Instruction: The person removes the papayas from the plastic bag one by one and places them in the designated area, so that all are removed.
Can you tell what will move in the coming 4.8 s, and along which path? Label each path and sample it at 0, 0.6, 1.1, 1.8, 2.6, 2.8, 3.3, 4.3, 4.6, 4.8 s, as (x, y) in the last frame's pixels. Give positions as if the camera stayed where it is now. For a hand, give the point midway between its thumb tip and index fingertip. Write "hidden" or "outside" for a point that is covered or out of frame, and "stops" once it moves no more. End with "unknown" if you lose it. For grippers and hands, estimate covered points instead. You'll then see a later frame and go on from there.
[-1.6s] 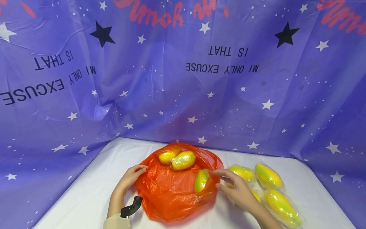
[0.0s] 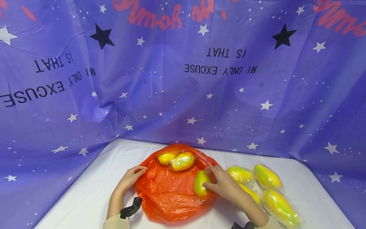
plastic-wrapped yellow-green papaya: (202, 183) (201, 182) (199, 180) (198, 180) (197, 174) (198, 172) (202, 168) (215, 168) (222, 170) (227, 170)
right hand: (202, 178) (199, 182) (196, 180) (196, 181) (194, 175) (195, 171) (201, 166) (216, 166) (223, 166) (228, 166)

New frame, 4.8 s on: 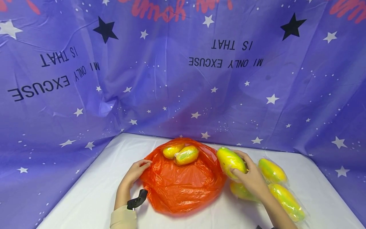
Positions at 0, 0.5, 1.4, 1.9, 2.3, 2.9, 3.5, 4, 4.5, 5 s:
plastic-wrapped yellow-green papaya: (232, 163) (246, 163) (273, 165) (289, 165) (294, 168) (300, 169) (298, 174) (297, 175) stops
right hand: (232, 160) (246, 159) (274, 159) (290, 162) (298, 164) (307, 163) (306, 169) (303, 170) stops

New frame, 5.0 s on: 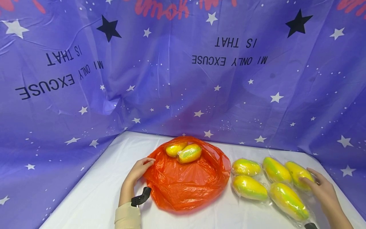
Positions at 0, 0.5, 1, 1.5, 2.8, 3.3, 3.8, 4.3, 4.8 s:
right hand: (307, 172) (306, 171) (305, 168) (298, 164) (248, 158) (236, 155) (219, 155) (202, 154) (198, 154)

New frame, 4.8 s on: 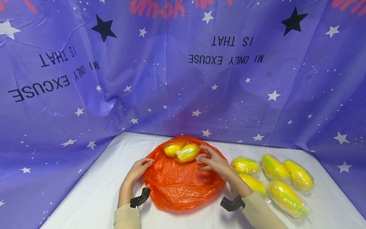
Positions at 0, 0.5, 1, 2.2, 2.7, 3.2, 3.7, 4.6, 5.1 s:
plastic-wrapped yellow-green papaya: (188, 153) (188, 153) (187, 153) (186, 154) (184, 156) (184, 157) (184, 159) (187, 161) (190, 162)
right hand: (197, 154) (195, 152) (192, 151) (190, 147) (187, 149) (185, 150) (186, 151) (189, 153) (192, 154)

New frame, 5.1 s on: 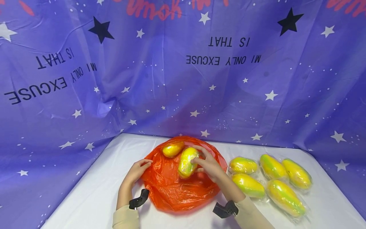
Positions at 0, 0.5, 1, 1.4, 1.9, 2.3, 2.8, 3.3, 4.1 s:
plastic-wrapped yellow-green papaya: (189, 162) (193, 164) (200, 166) (205, 169) (214, 175) (222, 178) (238, 179) (255, 182) (283, 185)
right hand: (191, 154) (197, 155) (203, 158) (209, 161) (218, 166) (227, 169) (243, 171) (263, 172) (292, 177)

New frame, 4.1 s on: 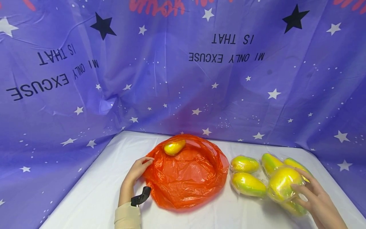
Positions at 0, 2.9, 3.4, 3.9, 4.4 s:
plastic-wrapped yellow-green papaya: (285, 184) hidden hidden (316, 199) (316, 199)

